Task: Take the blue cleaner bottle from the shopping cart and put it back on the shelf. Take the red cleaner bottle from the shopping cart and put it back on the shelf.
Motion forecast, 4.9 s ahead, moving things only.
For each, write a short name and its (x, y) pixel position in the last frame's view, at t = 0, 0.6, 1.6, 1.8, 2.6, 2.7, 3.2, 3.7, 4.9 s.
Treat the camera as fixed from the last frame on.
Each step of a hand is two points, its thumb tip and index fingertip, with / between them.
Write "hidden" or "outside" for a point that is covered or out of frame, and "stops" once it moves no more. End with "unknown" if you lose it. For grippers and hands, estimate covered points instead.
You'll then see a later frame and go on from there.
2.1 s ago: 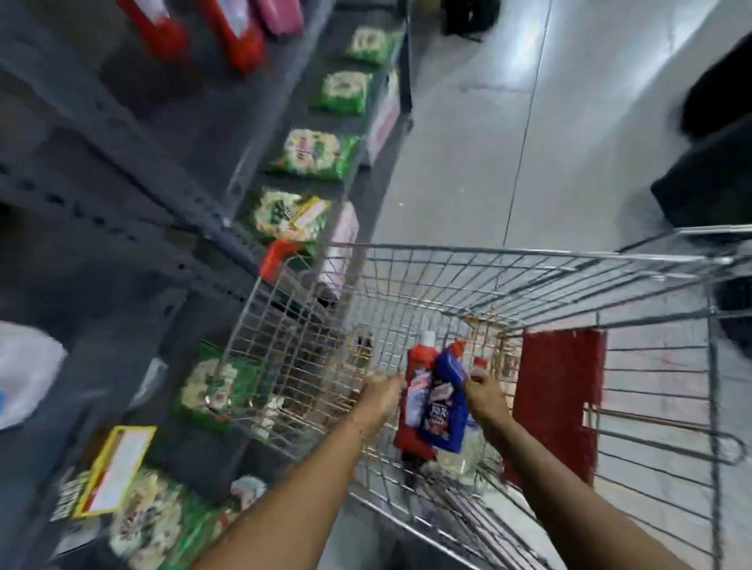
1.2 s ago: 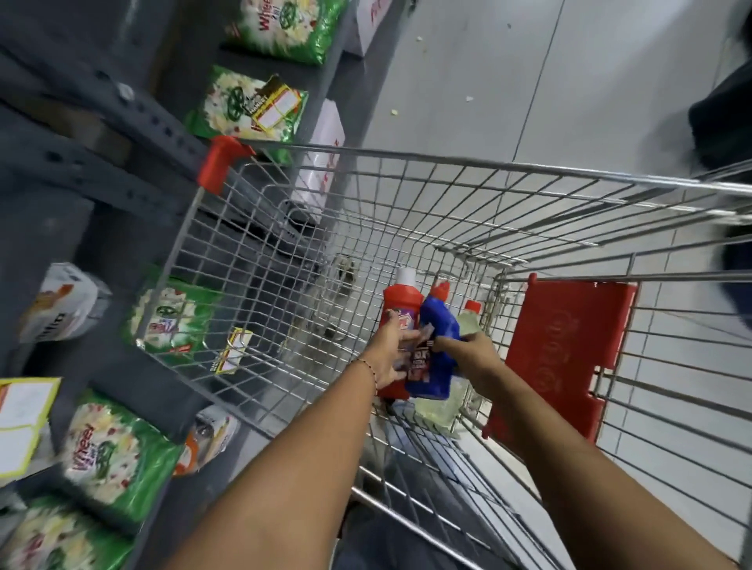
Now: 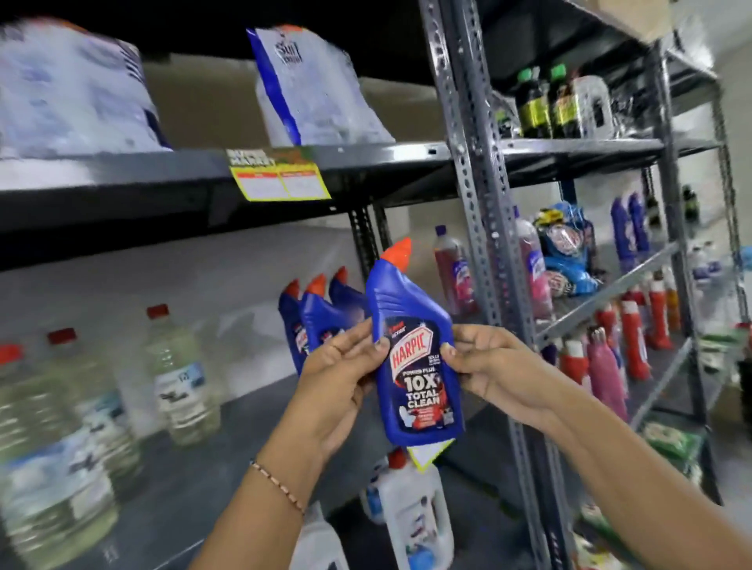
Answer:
blue Harpic cleaner bottle: (412, 353) (387, 351) (393, 318) stops
left hand: (389, 348)/(394, 325) (383, 343)/(373, 328) (399, 363)/(387, 353) (430, 371)/(404, 348) outside outside outside outside outside
right hand: (437, 355)/(421, 344) (404, 349)/(393, 337) (397, 363)/(405, 343) (467, 369)/(472, 339) outside outside outside outside outside

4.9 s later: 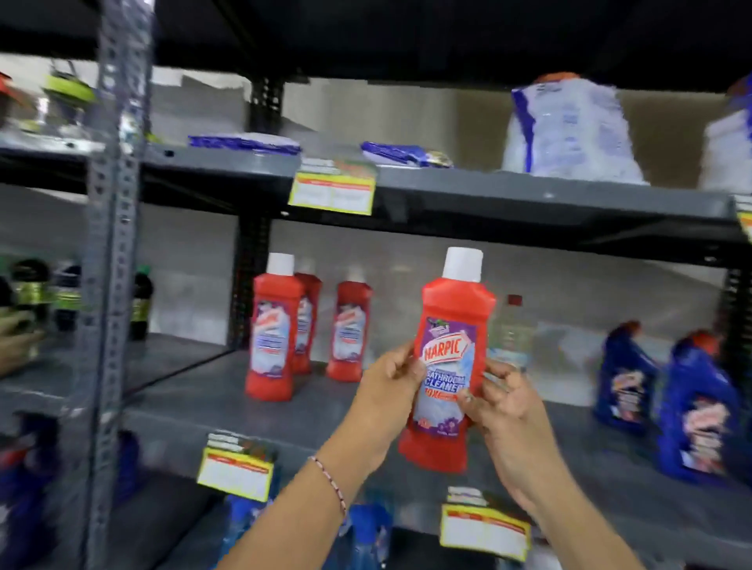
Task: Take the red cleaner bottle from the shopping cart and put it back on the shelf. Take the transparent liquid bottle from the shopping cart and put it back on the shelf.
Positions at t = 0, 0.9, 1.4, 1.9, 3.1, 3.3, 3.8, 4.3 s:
red Harpic cleaner bottle: (447, 367) (342, 336) (378, 365) (359, 341) stops
left hand: (422, 373)/(441, 352) (327, 399)/(337, 377) (361, 422)/(360, 398) (562, 554)/(562, 517) unknown
right hand: (454, 397)/(470, 369) (331, 412)/(350, 382) (373, 441)/(389, 417) outside/(604, 561) unknown

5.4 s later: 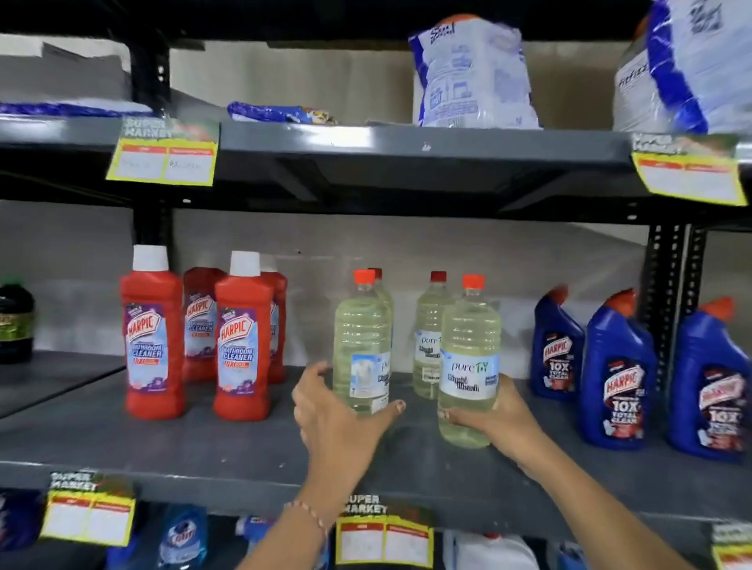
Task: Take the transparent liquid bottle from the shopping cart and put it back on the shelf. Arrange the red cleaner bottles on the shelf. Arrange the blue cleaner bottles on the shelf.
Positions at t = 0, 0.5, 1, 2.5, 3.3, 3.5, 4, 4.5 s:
transparent bottle of yellowish liquid: (469, 364) (453, 364) (444, 363) stops
transparent bottle of yellowish liquid: (362, 347) (370, 359) stops
left hand: (403, 406)/(333, 366) (393, 436)/(370, 390) (384, 437)/(357, 385) (146, 403)/(163, 374) (143, 393)/(146, 366) (160, 381)/(132, 340) (542, 452)/(541, 414) (651, 439)/(625, 412)
right hand: (446, 424)/(460, 383) (431, 440)/(440, 399) (423, 438)/(438, 403) (226, 419)/(241, 391) (218, 413)/(260, 385) (263, 412)/(284, 387) (611, 443)/(619, 419) (725, 453)/(714, 419)

